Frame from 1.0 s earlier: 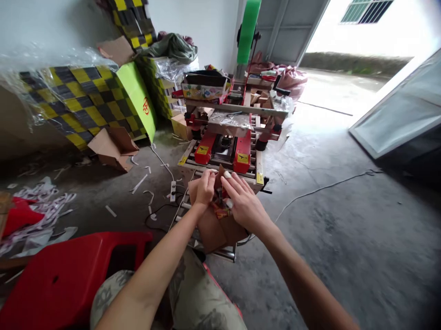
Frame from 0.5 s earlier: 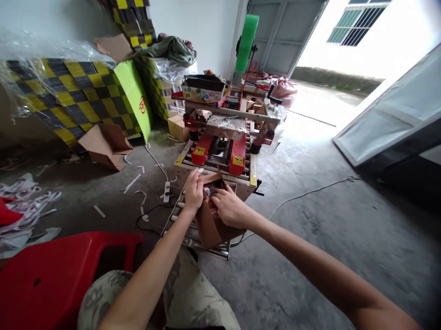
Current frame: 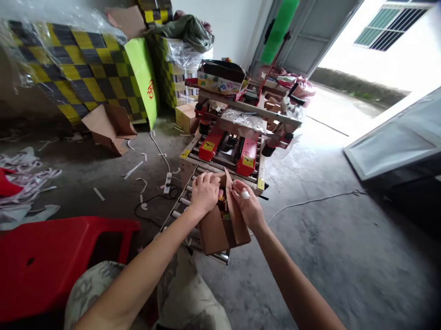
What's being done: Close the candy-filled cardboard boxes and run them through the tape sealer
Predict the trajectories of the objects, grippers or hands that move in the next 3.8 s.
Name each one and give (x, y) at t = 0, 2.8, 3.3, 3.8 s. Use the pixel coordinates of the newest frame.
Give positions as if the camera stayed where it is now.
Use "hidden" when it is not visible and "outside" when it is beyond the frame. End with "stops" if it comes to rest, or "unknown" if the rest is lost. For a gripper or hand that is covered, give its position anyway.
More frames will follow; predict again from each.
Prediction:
candy-filled cardboard box with white label: hidden hidden (141, 247) (207, 227)

